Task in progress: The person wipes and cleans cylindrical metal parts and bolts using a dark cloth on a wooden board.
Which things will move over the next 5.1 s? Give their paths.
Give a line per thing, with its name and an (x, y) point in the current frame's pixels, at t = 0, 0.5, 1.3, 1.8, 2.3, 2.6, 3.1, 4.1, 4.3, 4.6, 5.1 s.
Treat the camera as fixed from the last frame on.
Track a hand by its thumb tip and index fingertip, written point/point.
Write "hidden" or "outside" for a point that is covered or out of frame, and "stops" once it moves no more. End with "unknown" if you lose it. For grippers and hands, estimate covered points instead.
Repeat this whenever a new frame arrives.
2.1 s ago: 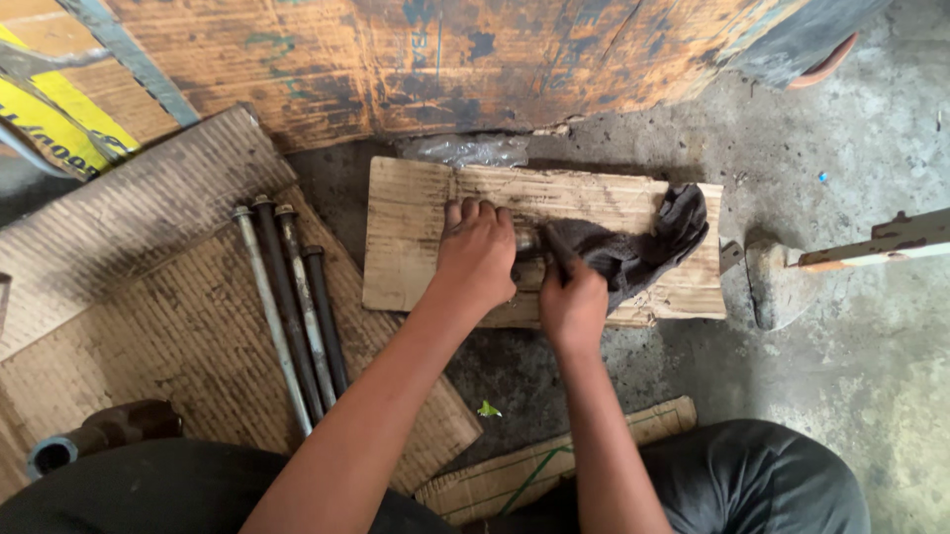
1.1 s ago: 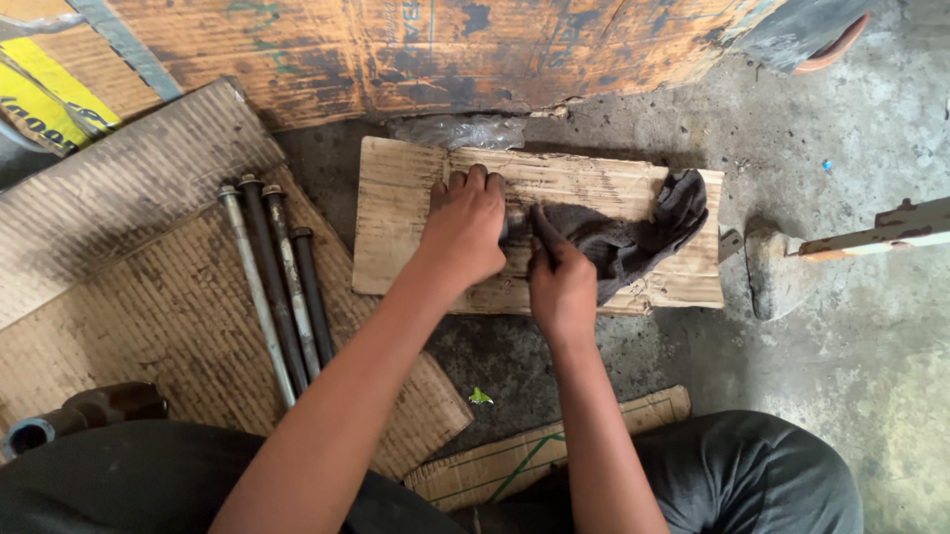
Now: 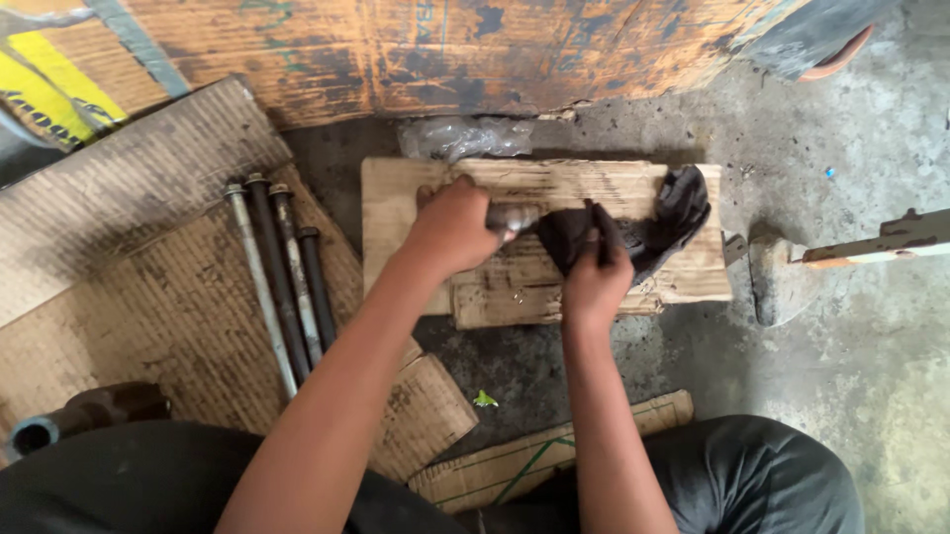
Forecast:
thin metal scraper blade: (592, 223) (512, 229) (518, 212) (507, 220) (513, 218) (514, 219) (518, 237) (521, 228) (519, 209) (504, 232) (505, 232)
left hand: (512, 233)/(484, 216) (479, 255)/(477, 224) (492, 247)/(477, 198) (479, 265)/(482, 198) (482, 264)/(470, 200) (478, 264)/(466, 210) (478, 261)/(468, 211) (475, 254)/(469, 203) (488, 257)/(470, 210) (479, 241)/(479, 187) (475, 248)/(474, 210)
right hand: (591, 229)/(592, 204) (519, 246)/(516, 211) (528, 234)/(522, 193) (517, 238)/(511, 202) (517, 241)/(507, 205) (521, 250)/(512, 205) (518, 260)/(520, 223) (515, 255)/(517, 233) (517, 245)/(520, 235) (509, 253)/(508, 215) (508, 241)/(512, 228)

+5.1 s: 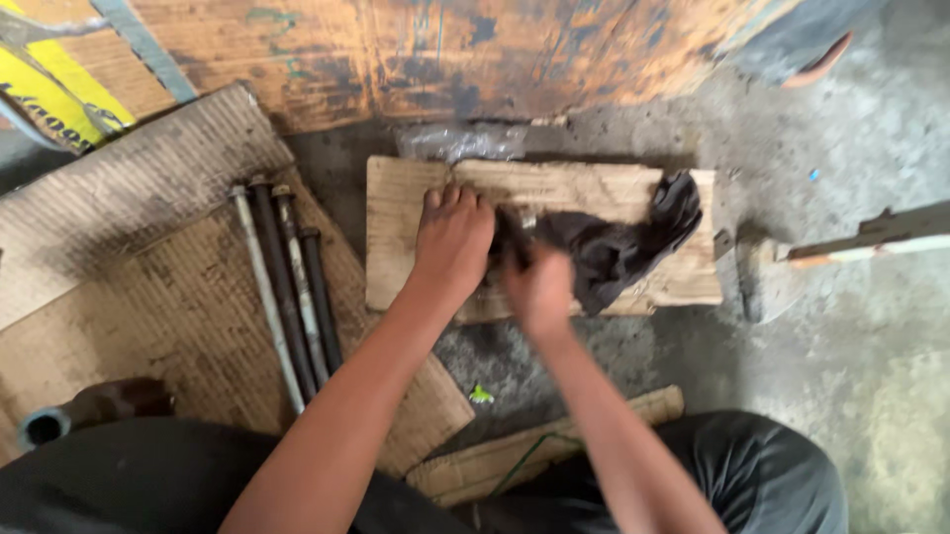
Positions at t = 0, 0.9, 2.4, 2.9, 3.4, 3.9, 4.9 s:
cylindrical metal part: (497, 227) (510, 221) (506, 208) (509, 211) (504, 211) stops
thin metal scraper blade: (511, 233) (543, 224) (535, 201) (540, 205) (523, 224) (515, 214) (539, 213)
left hand: (481, 248)/(481, 212) (485, 218)/(483, 208) (502, 246)/(482, 204) (479, 224)/(486, 196) (486, 245)/(480, 199) (474, 239)/(486, 180) (487, 246)/(483, 190)
right hand: (514, 242)/(518, 229) (533, 239)/(543, 237) (533, 225)/(527, 191) (538, 231)/(533, 209) (529, 233)/(534, 219) (524, 239)/(527, 220) (528, 233)/(528, 210)

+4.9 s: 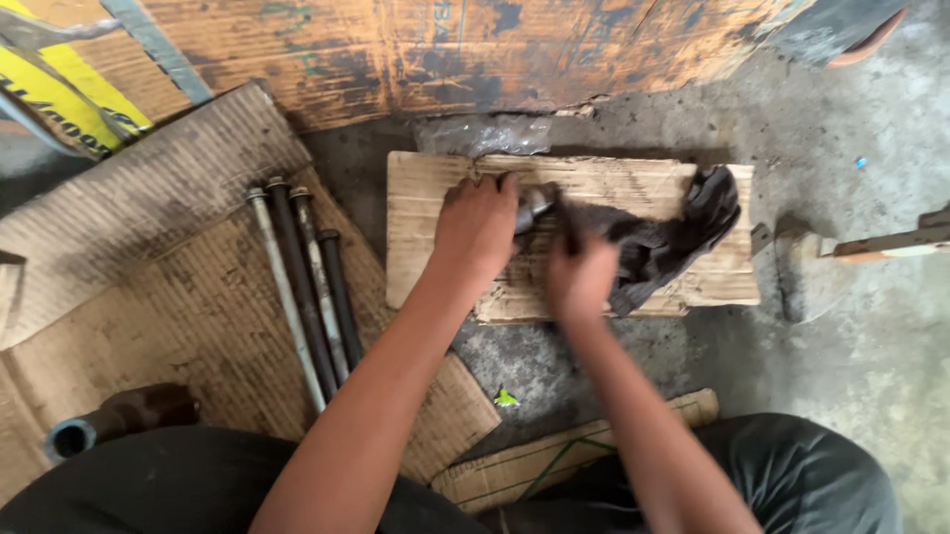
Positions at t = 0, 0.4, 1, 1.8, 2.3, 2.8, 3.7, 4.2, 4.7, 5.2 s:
thin metal scraper blade: (563, 212) (542, 212) (551, 210) (570, 206) (581, 183) (541, 205) (560, 202) (564, 202) (553, 207) (570, 212)
left hand: (507, 245)/(504, 187) (509, 248)/(507, 198) (525, 234)/(500, 186) (504, 246)/(506, 194) (534, 252)/(505, 199) (507, 255)/(506, 208) (504, 256)/(508, 204) (501, 239)/(502, 205) stops
right hand: (551, 233)/(551, 209) (551, 236)/(547, 205) (557, 224)/(560, 189) (562, 217)/(558, 194) (591, 198)/(593, 198) (555, 215)/(552, 196) (564, 214)/(564, 207) (564, 228)/(566, 230) (554, 228)/(554, 226) (566, 231)/(564, 222)

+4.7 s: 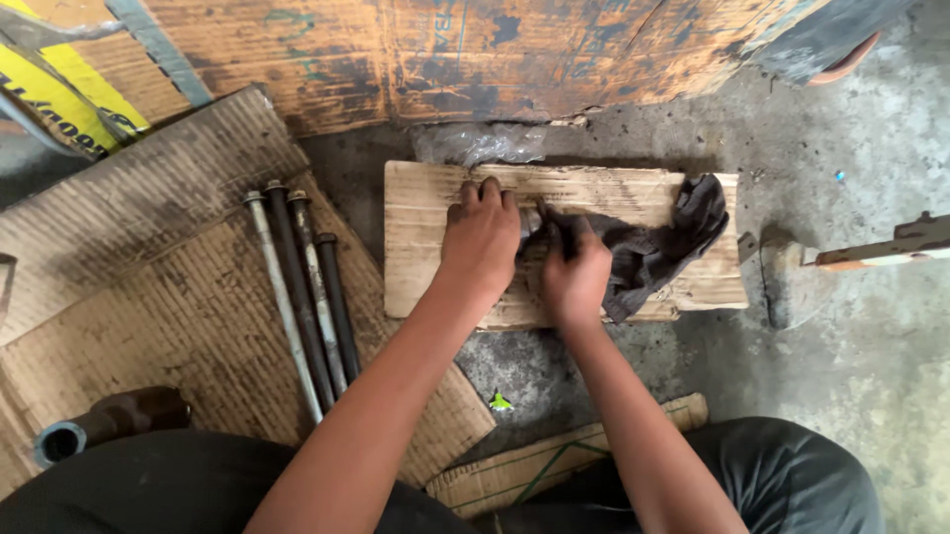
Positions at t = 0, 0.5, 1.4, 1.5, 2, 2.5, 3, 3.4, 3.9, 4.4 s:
thin metal scraper blade: (546, 217) (563, 221) (560, 229) (565, 223) (560, 212) (543, 215) (553, 228) (567, 217) (546, 219) (562, 226)
left hand: (492, 252)/(502, 208) (496, 248)/(498, 210) (502, 257)/(497, 208) (496, 256)/(494, 208) (525, 249)/(502, 214) (508, 232)/(506, 212) (504, 248)/(513, 211) (517, 234)/(516, 219) (514, 241)/(515, 212) (518, 239)/(520, 219)
right hand: (547, 237)/(547, 235) (559, 240)/(557, 232) (565, 237)/(566, 228) (577, 225)/(579, 221) (565, 221)/(566, 212) (555, 230)/(554, 221) (552, 228)/(549, 212) (559, 217)/(558, 210) (555, 224)/(557, 220) (556, 229)/(552, 215)

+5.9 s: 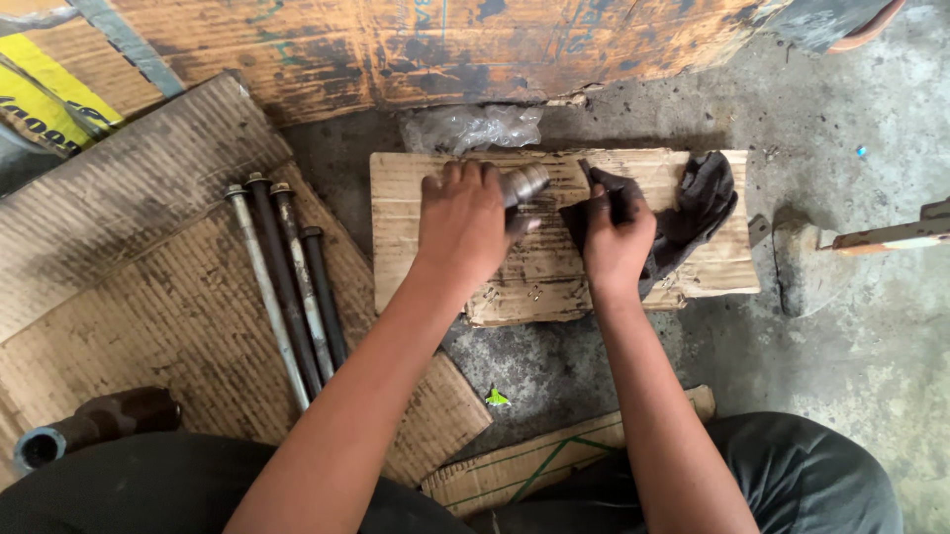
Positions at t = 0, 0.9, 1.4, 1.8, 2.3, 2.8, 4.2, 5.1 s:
cylindrical metal part: (514, 187) (515, 212) stops
thin metal scraper blade: (588, 177) (554, 196) (560, 215) (556, 193) (541, 218) (558, 193) (546, 219) (552, 183)
left hand: (532, 218)/(488, 178) (512, 252)/(491, 203) (504, 246)/(489, 190) (513, 246)/(486, 194) (506, 249)/(489, 185) (511, 247)/(486, 182) (507, 244)/(494, 171) (503, 263)/(489, 173)
right hand: (597, 188)/(594, 178) (558, 210)/(555, 198) (556, 219)/(554, 202) (563, 212)/(562, 199) (553, 226)/(548, 213) (565, 212)/(559, 199) (555, 223)/(554, 217) (562, 198)/(564, 174)

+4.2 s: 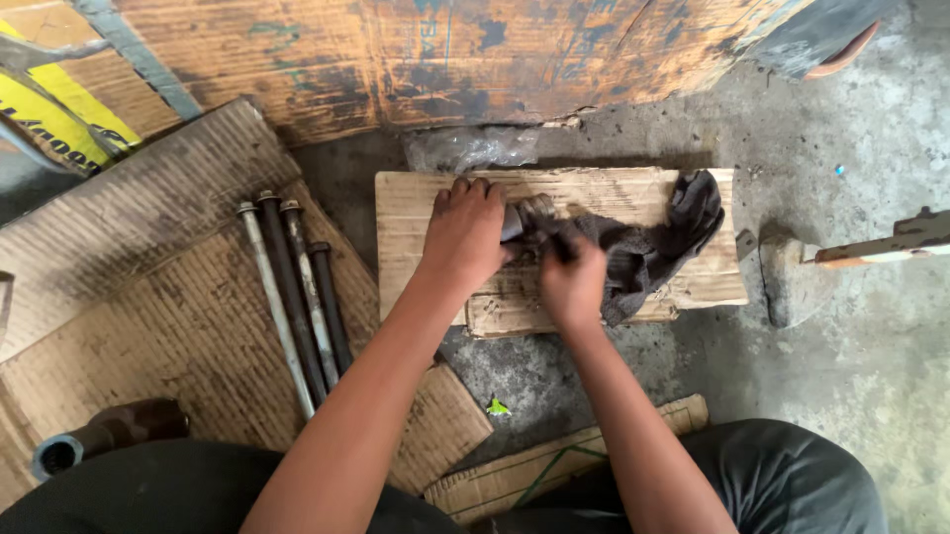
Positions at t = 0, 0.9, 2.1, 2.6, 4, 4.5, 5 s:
thin metal scraper blade: (545, 231) (550, 197) (536, 226) (536, 230) (571, 229) (533, 236) (530, 241)
left hand: (508, 254)/(496, 186) (504, 273)/(491, 187) (496, 253)/(493, 207) (493, 246)/(494, 211) (519, 264)/(496, 221) (504, 192)/(485, 210) (507, 203)/(494, 216)
right hand: (554, 235)/(552, 229) (560, 211)/(562, 189) (536, 251)/(531, 223) (536, 238)/(529, 211) (577, 244)/(578, 221) (542, 257)/(535, 225) (531, 259)/(529, 224)

